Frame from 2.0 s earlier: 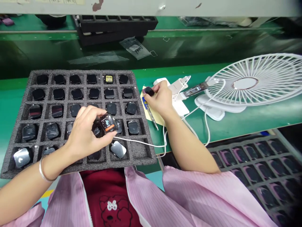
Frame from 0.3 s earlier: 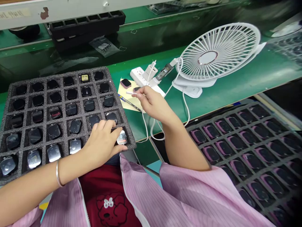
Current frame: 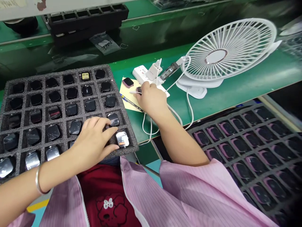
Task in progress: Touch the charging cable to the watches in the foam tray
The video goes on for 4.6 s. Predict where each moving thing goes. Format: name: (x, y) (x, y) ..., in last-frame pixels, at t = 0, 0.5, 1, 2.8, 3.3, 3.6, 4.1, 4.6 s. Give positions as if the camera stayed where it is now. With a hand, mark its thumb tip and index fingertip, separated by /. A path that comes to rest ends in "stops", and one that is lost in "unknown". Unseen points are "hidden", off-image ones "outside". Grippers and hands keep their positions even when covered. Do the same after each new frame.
purple-pink smartwatch: (139, 90) (148, 95) (109, 129) (73, 112) (85, 113) (91, 107) (98, 101) (93, 101)
white charging cable: (144, 128) (145, 128) (145, 136) (148, 133) (168, 129) (167, 106) (167, 94) (152, 112)
left hand: (117, 144)/(116, 129) (110, 127)/(111, 117) (114, 119)/(117, 134) (76, 114)/(91, 101) (85, 112)/(100, 106) (87, 104)/(100, 97) (96, 112)/(107, 82) (91, 110)/(97, 80)
right hand: (136, 95)/(143, 89) (141, 96)/(140, 91) (125, 129)/(117, 131) (158, 105)/(162, 100) (117, 110)/(115, 110) (112, 104)/(113, 104) (117, 94)/(115, 94) (98, 106)/(100, 116)

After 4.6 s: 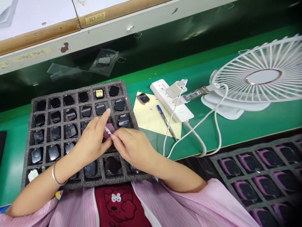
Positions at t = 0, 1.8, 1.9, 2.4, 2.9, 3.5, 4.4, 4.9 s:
white charging cable: (171, 151) (162, 166) (161, 164) (167, 160) (165, 157) (162, 153) stops
blue ballpoint pen: (167, 123) (283, 112) (192, 108) (207, 106) (275, 133) (182, 109) (196, 104) (157, 122)
white power strip with chargers: (171, 101) (171, 101) (171, 101) (189, 94) (185, 98) stops
USB power tester: (196, 94) (196, 94) (196, 94) (222, 85) (217, 91) stops
left hand: (105, 133)/(112, 109) (110, 134)/(110, 122) (110, 134)/(110, 122) (110, 135)/(111, 124) (113, 135)/(113, 124) stops
right hand: (113, 134)/(114, 142) (213, 108)/(221, 102) (173, 111)/(188, 109) (179, 106)/(193, 106) (273, 107)/(198, 109) (152, 108)/(157, 110) (161, 100)/(167, 105) (151, 112)/(149, 111)

